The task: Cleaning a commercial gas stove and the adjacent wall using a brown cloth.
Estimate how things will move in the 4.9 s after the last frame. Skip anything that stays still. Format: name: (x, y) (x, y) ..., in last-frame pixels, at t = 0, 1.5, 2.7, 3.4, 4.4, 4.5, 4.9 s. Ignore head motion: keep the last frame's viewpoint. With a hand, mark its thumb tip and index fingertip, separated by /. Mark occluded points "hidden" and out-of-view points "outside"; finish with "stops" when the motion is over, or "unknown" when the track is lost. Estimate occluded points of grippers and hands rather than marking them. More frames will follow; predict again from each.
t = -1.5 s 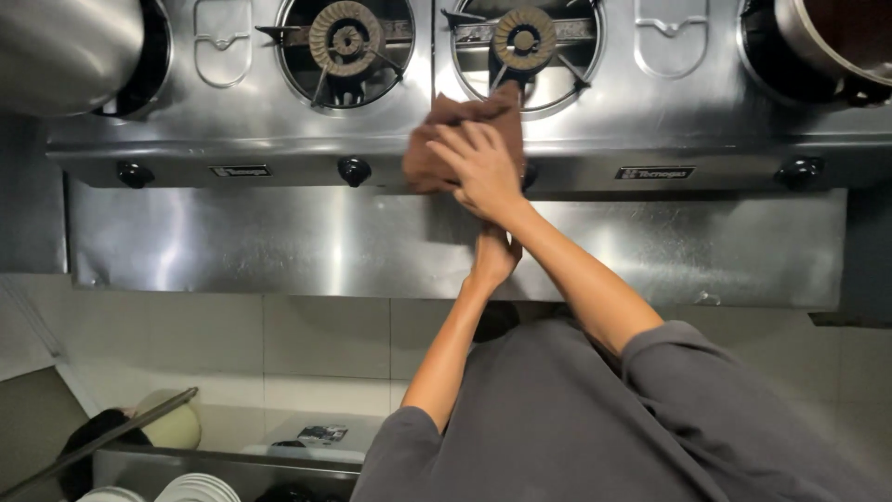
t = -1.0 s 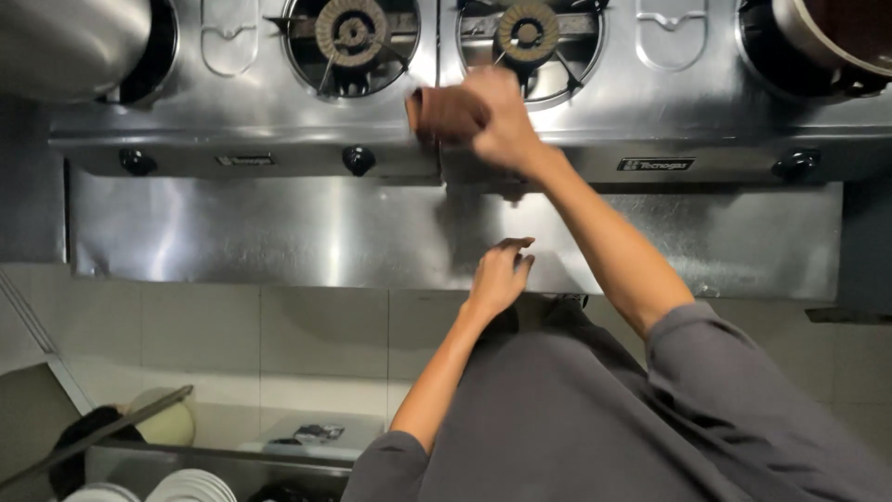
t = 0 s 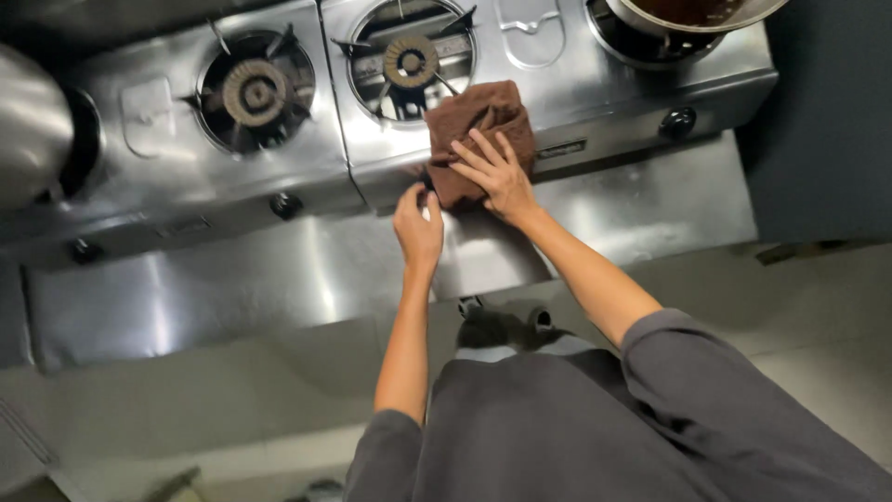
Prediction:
brown cloth: (479, 139) (542, 260) (583, 122) (633, 122) (605, 150) (613, 147) (619, 100)
left hand: (432, 191)/(423, 181) (523, 274)/(524, 249) (568, 148)/(580, 112) (609, 149)/(625, 113) (591, 178)/(599, 148) (599, 177)/(611, 134) (597, 135)/(619, 95)
right hand: (484, 193)/(455, 162) (564, 264)/(547, 233) (606, 153)/(597, 111) (644, 148)/(639, 117) (623, 173)/(615, 151) (630, 166)/(623, 148) (625, 132)/(622, 96)

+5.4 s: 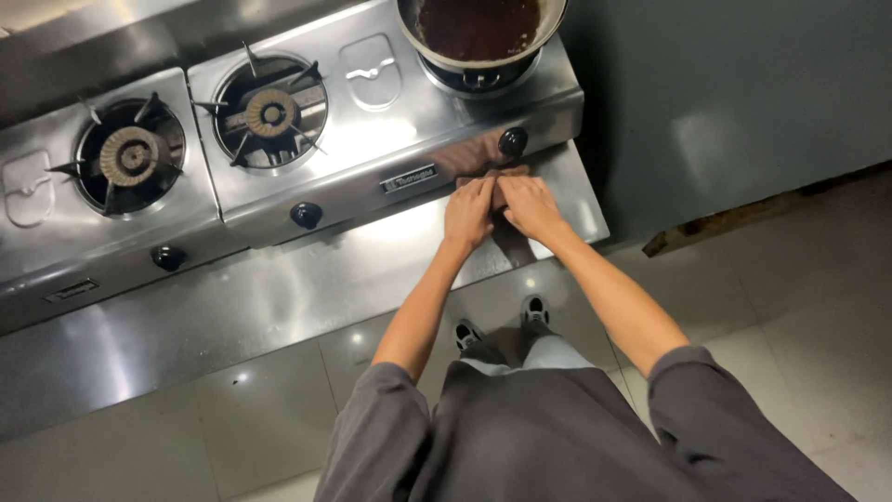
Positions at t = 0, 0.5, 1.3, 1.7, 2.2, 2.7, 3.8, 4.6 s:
brown cloth: (496, 188) (566, 116) (580, 144) (582, 162) (547, 140) (551, 141) (576, 118) (591, 66)
left hand: (487, 217)/(492, 176) (561, 141)/(561, 104) (576, 177)/(573, 149) (566, 181)/(569, 144) (544, 168)/(543, 128) (563, 167)/(564, 150) (583, 166)/(574, 119) (590, 107)/(593, 70)
right hand: (510, 208)/(502, 180) (584, 136)/(574, 111) (591, 169)/(581, 149) (595, 173)/(585, 148) (562, 164)/(549, 128) (559, 174)/(569, 143) (599, 148)/(580, 113) (603, 96)/(590, 72)

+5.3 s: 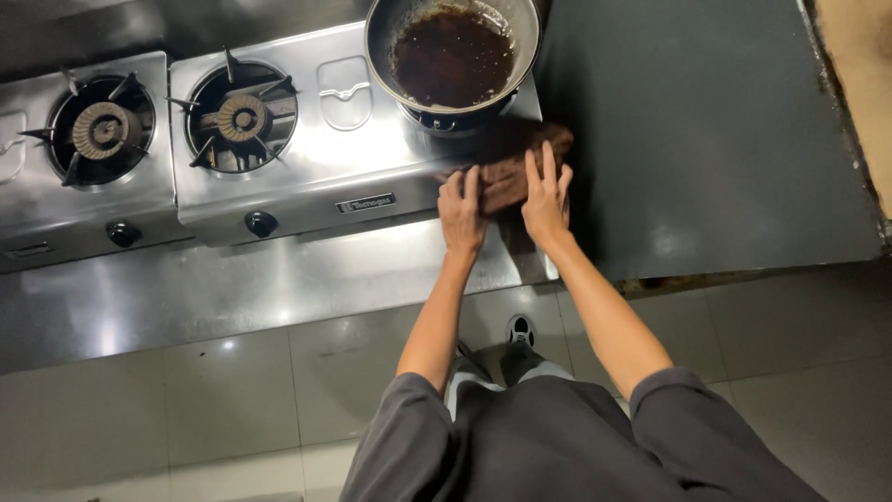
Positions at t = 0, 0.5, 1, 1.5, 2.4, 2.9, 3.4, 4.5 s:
brown cloth: (513, 167) (515, 220) (408, 264) (311, 279) (562, 189) stops
stainless steel two-burner gas stove: (351, 130) (351, 130) (351, 130) (351, 130) (359, 146) (353, 144) (350, 148) (346, 149)
left hand: (475, 205)/(474, 169) (481, 206)/(468, 201) (264, 254)/(249, 262) (238, 252)/(233, 263) (196, 241)/(182, 237) (189, 239)/(184, 233) (196, 236)/(186, 231) (207, 243)/(182, 235)
right hand: (539, 201)/(527, 155) (544, 245)/(535, 212) (398, 295)/(398, 249) (317, 295)/(307, 262) (575, 174)/(564, 175) (561, 176)/(568, 187) (559, 169)/(560, 174) (566, 181)/(571, 182)

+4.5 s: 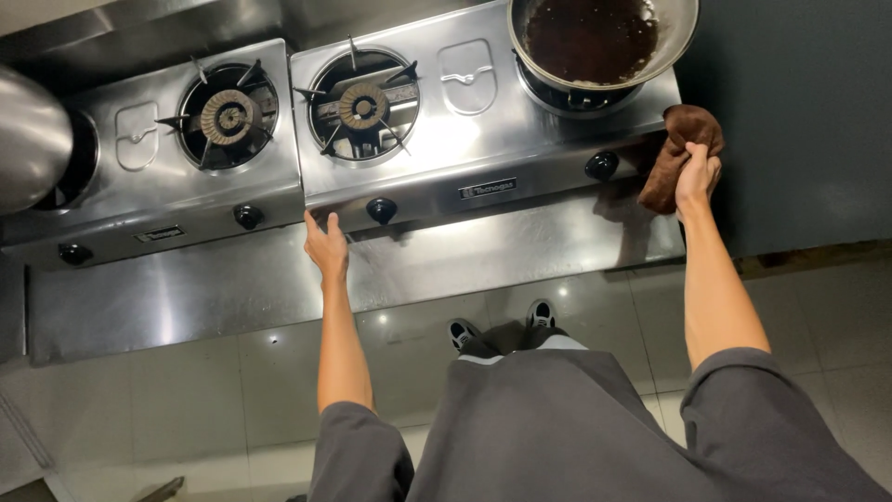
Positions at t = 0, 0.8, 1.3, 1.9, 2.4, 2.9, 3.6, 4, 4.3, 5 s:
brown cloth: (680, 155) (534, 244) (572, 45) outside outside outside outside outside outside outside
stainless steel two-burner gas stove: (474, 116) (495, 125) stops
left hand: (332, 214)/(307, 208) (495, 245)/(486, 199) (538, 53)/outside outside outside outside outside outside outside outside
right hand: (695, 141)/(691, 146) (571, 226)/(537, 219) (571, 47)/(546, 29) outside outside outside outside outside outside outside

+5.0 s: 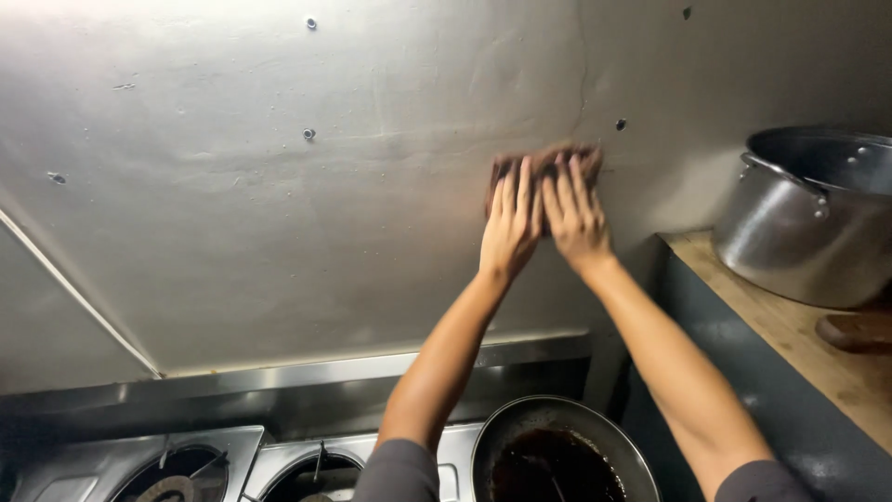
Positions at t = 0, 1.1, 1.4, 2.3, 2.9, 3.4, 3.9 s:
brown cloth: (544, 184) (560, 242) (557, 2) (467, 254) (347, 84) (337, 274) (245, 102)
left hand: (534, 207)/(535, 173) (548, 264)/(552, 233) (534, 38)/outside (454, 275)/(454, 249) (334, 99)/(331, 55) (322, 294)/(322, 265) (236, 123)/(222, 88)
right hand: (556, 197)/(549, 173) (572, 263)/(564, 235) (584, 44)/outside (485, 274)/(468, 248) (369, 94)/(356, 67) (349, 297)/(331, 268) (273, 134)/(247, 95)

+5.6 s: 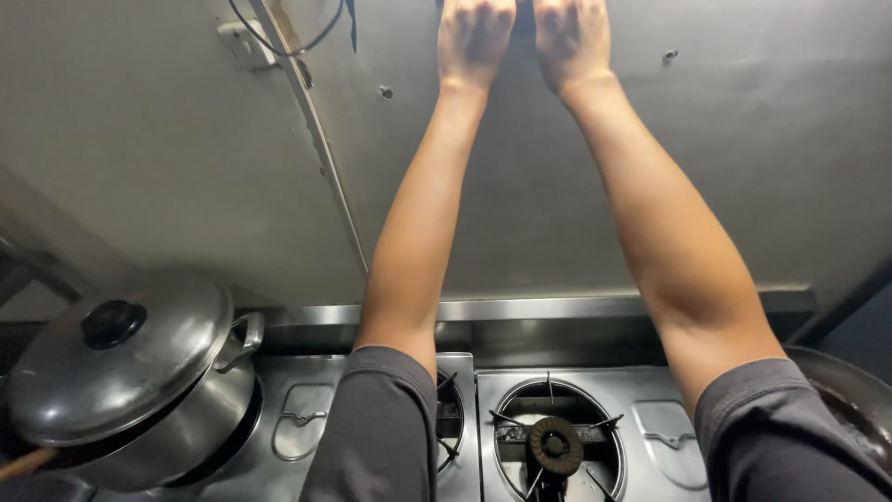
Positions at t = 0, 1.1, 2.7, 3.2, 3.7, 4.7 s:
brown cloth: (524, 14) (419, 57) (576, 92) (581, 248) (601, 270) (800, 269)
left hand: (492, 15)/(494, 13) (397, 75)/(394, 47) (544, 91)/(546, 89) (569, 273)/(565, 262) (591, 297)/(585, 288) (784, 279)/(779, 285)

